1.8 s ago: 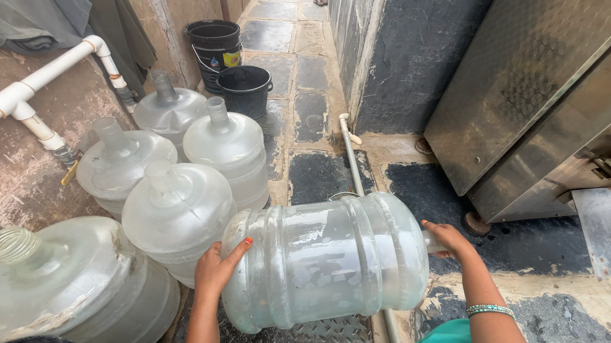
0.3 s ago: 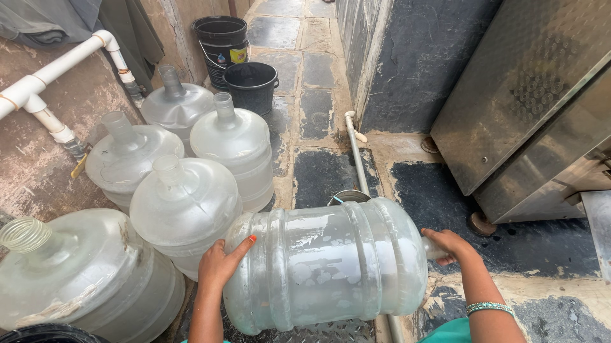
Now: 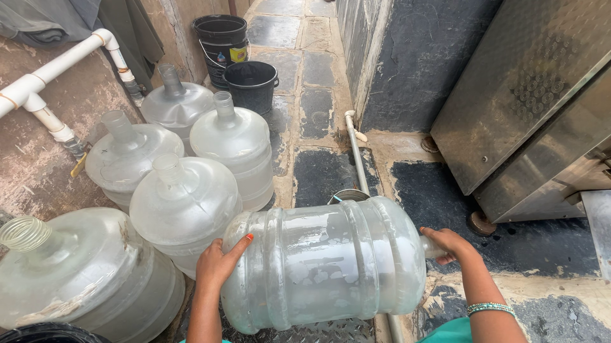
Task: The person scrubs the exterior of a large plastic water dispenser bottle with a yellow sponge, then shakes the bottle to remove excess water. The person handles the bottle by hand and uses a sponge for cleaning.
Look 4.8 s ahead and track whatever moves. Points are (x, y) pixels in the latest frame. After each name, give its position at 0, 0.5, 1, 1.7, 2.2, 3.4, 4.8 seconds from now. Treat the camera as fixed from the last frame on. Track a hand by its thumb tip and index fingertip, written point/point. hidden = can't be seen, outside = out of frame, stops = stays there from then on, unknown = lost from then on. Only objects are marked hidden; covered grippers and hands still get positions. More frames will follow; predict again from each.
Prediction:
large clear plastic water bottle: (325, 264) (325, 266) (325, 264) (323, 251) (369, 250) (334, 250) (328, 259)
left hand: (252, 241)/(222, 246) (253, 237)/(220, 241) (250, 236)/(220, 239) (243, 233)/(218, 237) (247, 231)/(248, 243) (258, 233)/(222, 226) (252, 236)/(221, 231)
right hand: (422, 228)/(426, 246) (423, 230)/(428, 250) (426, 231)/(429, 249) (439, 208)/(431, 230) (538, 210)/(506, 199) (441, 211)/(438, 229) (431, 221)/(432, 240)

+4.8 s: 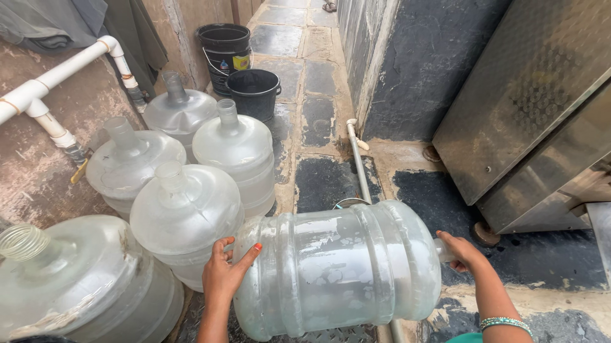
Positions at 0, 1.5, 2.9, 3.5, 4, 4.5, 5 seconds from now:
left hand: (262, 246)/(229, 240) (258, 254)/(223, 240) (258, 254)/(221, 234) (242, 242)/(243, 252) (252, 246)/(236, 246) (257, 251)/(233, 248) (259, 250)/(233, 247)
right hand: (439, 233)/(440, 252) (436, 236)/(435, 252) (437, 233)/(436, 247) (444, 229)/(444, 238) (435, 235)/(434, 247) (433, 230)/(439, 242) (434, 228)/(441, 239)

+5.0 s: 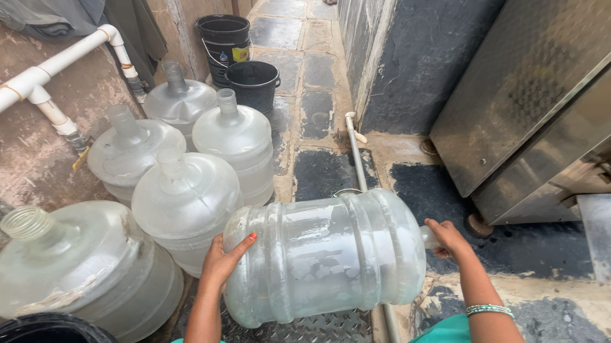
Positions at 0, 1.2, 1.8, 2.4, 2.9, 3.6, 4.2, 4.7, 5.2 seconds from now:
large clear plastic water bottle: (325, 257) (326, 257) (325, 258) (325, 265) (325, 266) (336, 220) (330, 233) (340, 250) (336, 246)
left hand: (255, 238)/(230, 236) (255, 239)/(228, 234) (256, 240)/(229, 235) (258, 241)/(228, 236) (259, 241)/(226, 237) (253, 248)/(237, 215) (246, 229)/(232, 229) (245, 231)/(232, 250) (253, 233)/(227, 241)
right hand: (428, 219)/(435, 231) (429, 222)/(428, 236) (428, 224)/(428, 237) (429, 229)/(432, 243) (428, 229)/(431, 244) (467, 199)/(445, 207) (455, 198)/(444, 203) (489, 190)/(464, 193) (467, 201)/(450, 211)

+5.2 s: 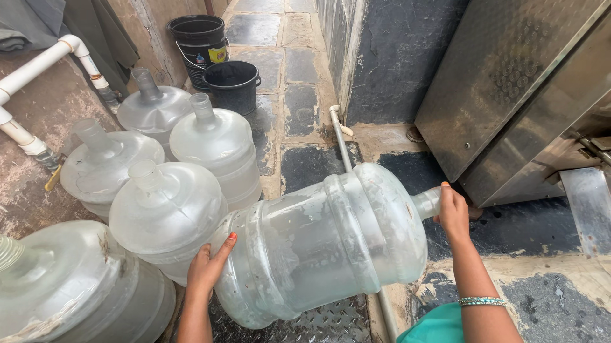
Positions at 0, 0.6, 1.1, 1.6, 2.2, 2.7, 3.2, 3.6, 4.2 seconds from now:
large clear plastic water bottle: (321, 244) (313, 261) (314, 259) (313, 262) (313, 262) (309, 263) (317, 260) (314, 260) (315, 191)
left hand: (234, 238)/(210, 248) (237, 244)/(209, 249) (237, 246)/(206, 248) (237, 247)/(204, 250) (238, 247)/(204, 250) (239, 246)/(204, 249) (242, 247)/(208, 249) (239, 247)/(205, 248) (215, 269)/(176, 213)
right hand: (447, 186)/(432, 197) (422, 218)/(420, 233) (421, 218)/(421, 232) (420, 219)/(420, 233) (419, 219)/(419, 234) (418, 218)/(418, 231) (423, 216)/(423, 229) (420, 217)/(419, 229) (472, 186)/(453, 183)

